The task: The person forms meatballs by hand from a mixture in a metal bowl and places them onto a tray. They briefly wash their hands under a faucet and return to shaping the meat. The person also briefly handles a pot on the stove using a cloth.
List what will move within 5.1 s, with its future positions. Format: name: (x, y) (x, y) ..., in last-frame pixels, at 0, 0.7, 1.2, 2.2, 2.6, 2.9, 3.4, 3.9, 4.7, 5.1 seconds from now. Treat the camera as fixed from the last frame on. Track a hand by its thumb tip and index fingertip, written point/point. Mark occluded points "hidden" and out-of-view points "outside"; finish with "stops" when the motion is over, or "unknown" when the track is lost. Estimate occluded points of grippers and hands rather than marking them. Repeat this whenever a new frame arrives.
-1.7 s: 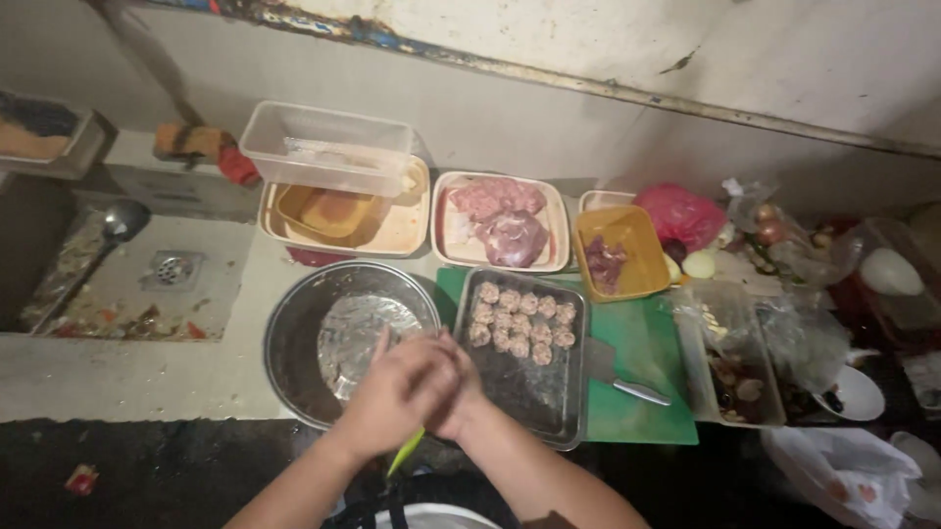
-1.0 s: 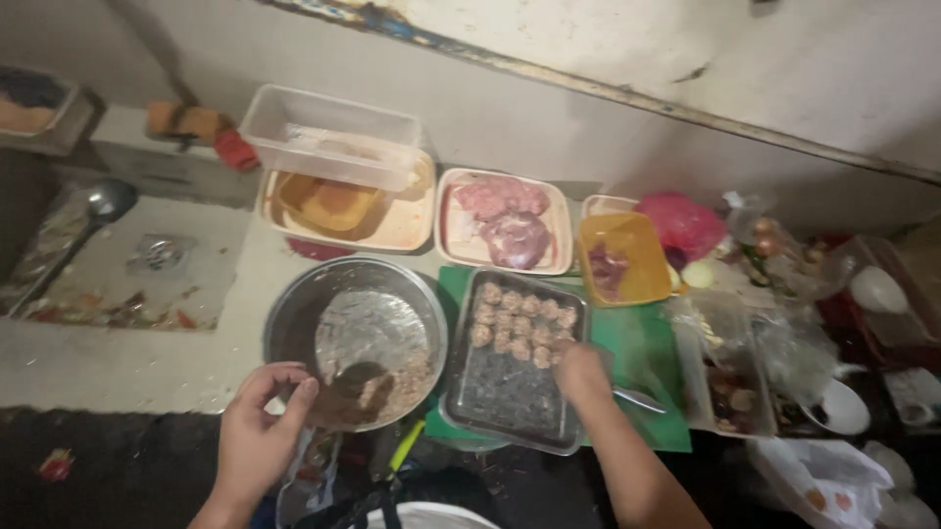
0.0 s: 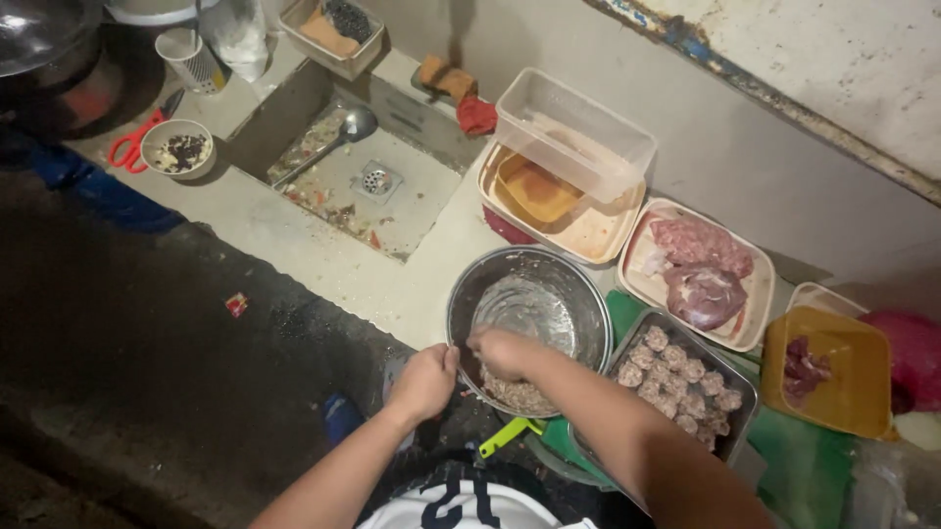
raw meatball: hidden (489, 340) (531, 338) (536, 358) (577, 355) (529, 346) (460, 334) (523, 345) hidden hidden
left hand: (452, 349)/(454, 366) (459, 351)/(446, 349) (524, 328)/(530, 319) (547, 351)/(551, 333) (549, 329)/(553, 304) (494, 288)/(506, 306) (459, 289)/(480, 311) (530, 320)/(539, 313) (519, 298)/(526, 307) (621, 396)/(618, 390)
right hand: (482, 355)/(469, 347) (506, 354)/(486, 327) (532, 356)/(529, 339) (562, 350)/(537, 347) (594, 303)/(564, 316) (522, 300)/(513, 295) (520, 324)/(522, 328) (541, 329)/(544, 318) (560, 305)/(538, 322) (617, 353)/(576, 357)

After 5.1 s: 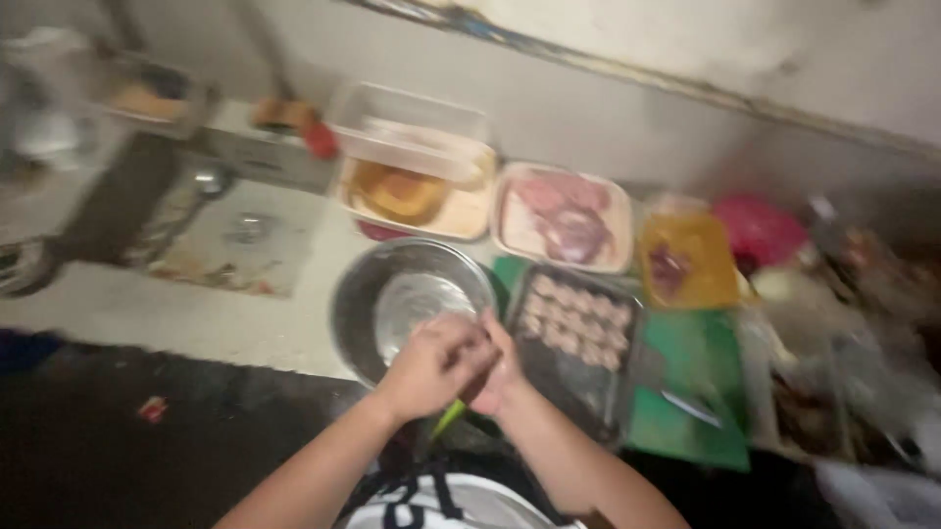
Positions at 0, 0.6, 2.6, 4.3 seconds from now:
left hand: (486, 345)/(487, 341) (436, 331)/(436, 323) (277, 129)/(281, 122) (93, 65)/(101, 67)
right hand: (488, 310)/(451, 326) (532, 362)/(529, 340) (196, 97)/(207, 100) outside

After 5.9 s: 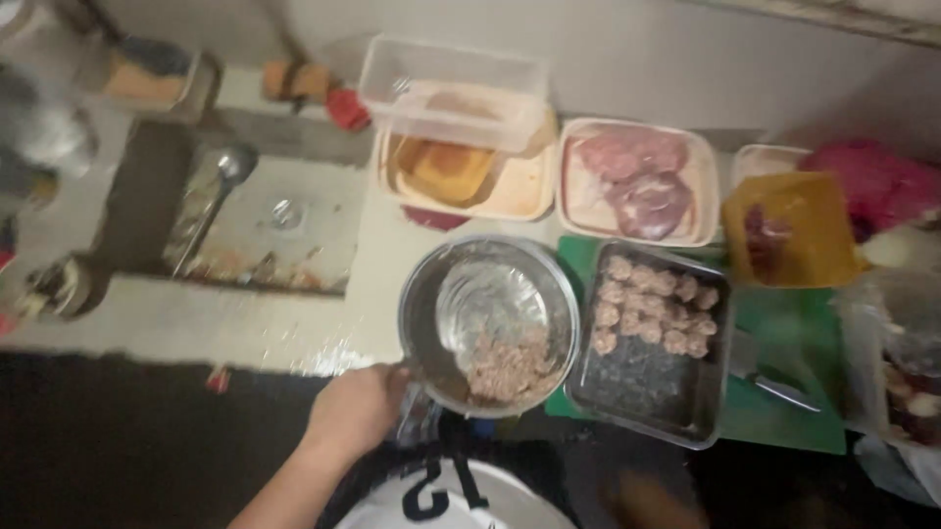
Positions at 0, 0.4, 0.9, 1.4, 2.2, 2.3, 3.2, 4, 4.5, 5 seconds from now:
raw meatball: hidden hidden (459, 380) (462, 358) (525, 365) hidden hidden hidden hidden hidden
left hand: (406, 372)/(395, 391) (415, 378)/(424, 393) (416, 376)/(429, 390) (459, 363)/(455, 338) (466, 347)/(474, 331) (440, 308)/(476, 329) (581, 405)/(590, 371) (412, 389)/(404, 406) (419, 389)/(432, 400) (411, 393)/(412, 396)
right hand: (612, 495)/(616, 499) (471, 389)/(479, 389) (445, 379)/(446, 380) (452, 398)/(441, 345) (512, 383)/(503, 374) (469, 388)/(448, 372) (583, 321)/(526, 330) (572, 341)/(565, 320) (473, 373)/(474, 362) (450, 360)/(443, 351)

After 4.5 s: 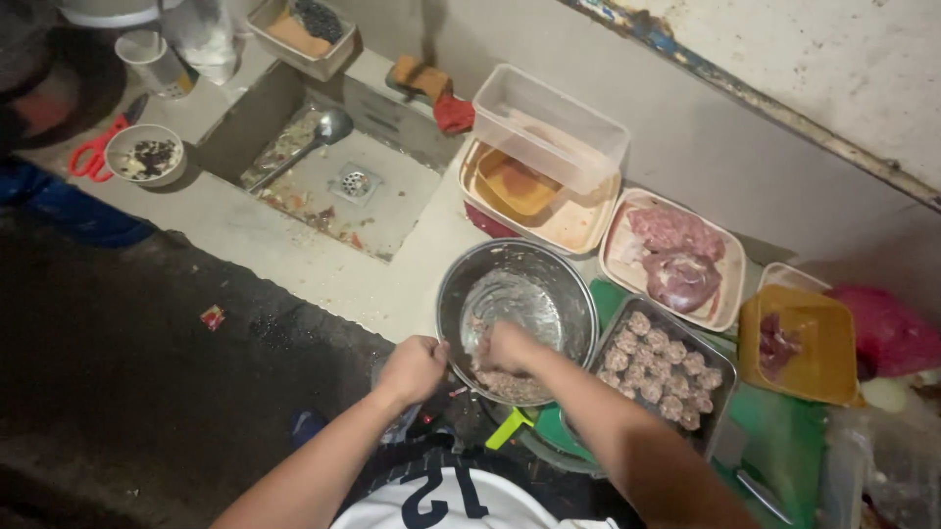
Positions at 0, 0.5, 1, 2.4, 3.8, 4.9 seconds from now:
raw meatball: hidden (479, 333) (454, 324) (493, 326) (643, 404) hidden
left hand: (445, 345)/(448, 364) (442, 340)/(438, 348) (462, 290)/(467, 305) (496, 305)/(502, 301) (525, 325)/(524, 318) (440, 339)/(444, 360)
right hand: (483, 366)/(486, 357) (474, 339)/(469, 330) (499, 318)/(492, 313) (525, 322)/(520, 309) (632, 409)/(637, 393) (480, 376)/(468, 360)

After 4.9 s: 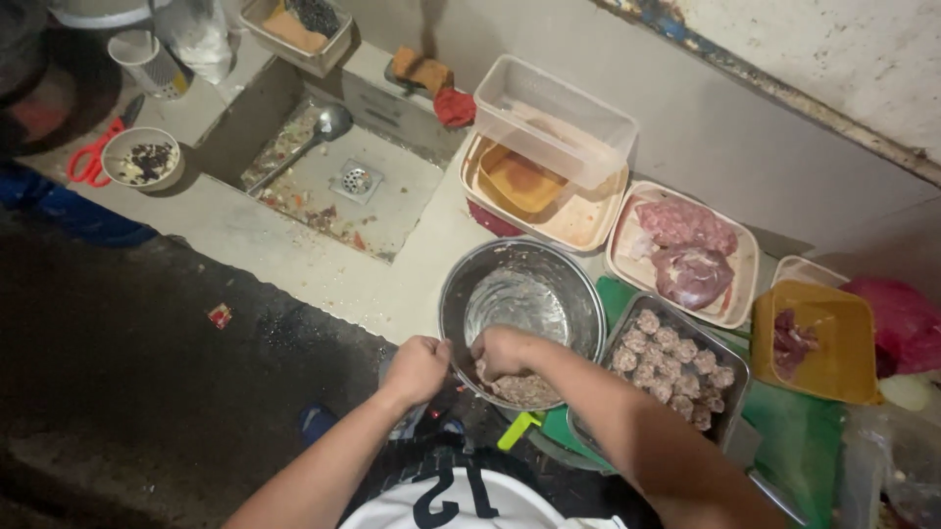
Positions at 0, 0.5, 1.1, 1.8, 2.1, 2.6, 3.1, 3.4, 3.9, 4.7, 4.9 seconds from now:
raw meatball: (484, 367) (494, 309) (510, 291) hidden hidden hidden (666, 417) (664, 409) hidden hidden hidden
raw meatball: hidden hidden hidden hidden hidden hidden hidden hidden hidden (468, 361) (480, 325)
left hand: (446, 344)/(450, 364) (452, 302)/(442, 309) (507, 276)/(514, 271) (526, 299)/(552, 287) unknown
right hand: (488, 378)/(476, 362) (492, 332)/(485, 301) (519, 297)/(517, 283) (564, 254)/(532, 261) unknown

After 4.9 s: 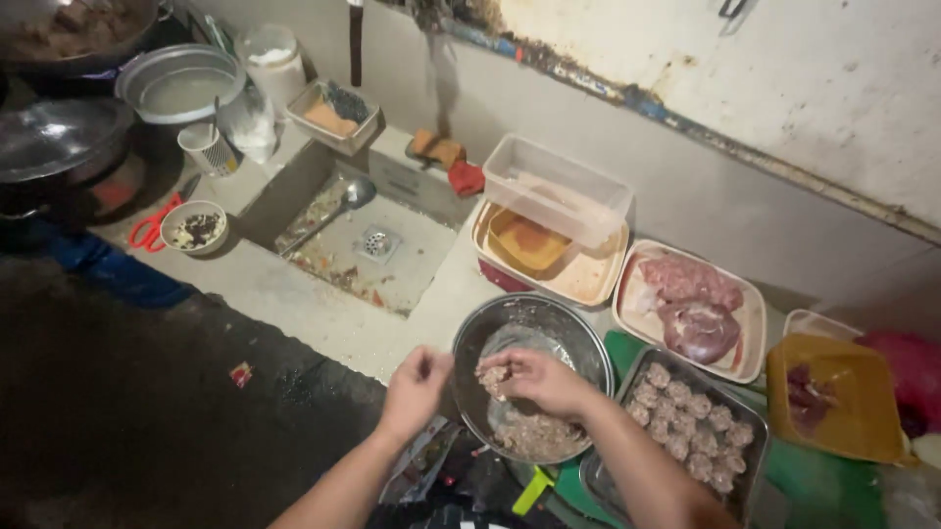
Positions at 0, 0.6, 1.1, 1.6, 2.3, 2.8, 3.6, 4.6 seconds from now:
raw meatball: (494, 378) hidden hidden (493, 375) (489, 377) (487, 378) (474, 364) (475, 357)
left hand: (450, 360)/(444, 373) (536, 380)/(548, 379) (493, 330)/(503, 350) (471, 325)/(497, 344) (461, 395)/(453, 426) (450, 368)/(442, 392) (488, 353)/(482, 340) (483, 322)/(489, 332)
right hand: (494, 390)/(481, 368) (550, 341)/(516, 340) (540, 332)/(521, 326) (512, 337)/(490, 342) (497, 433)/(493, 433) (492, 381)/(483, 371) (532, 363)/(527, 355) (555, 346)/(553, 338)

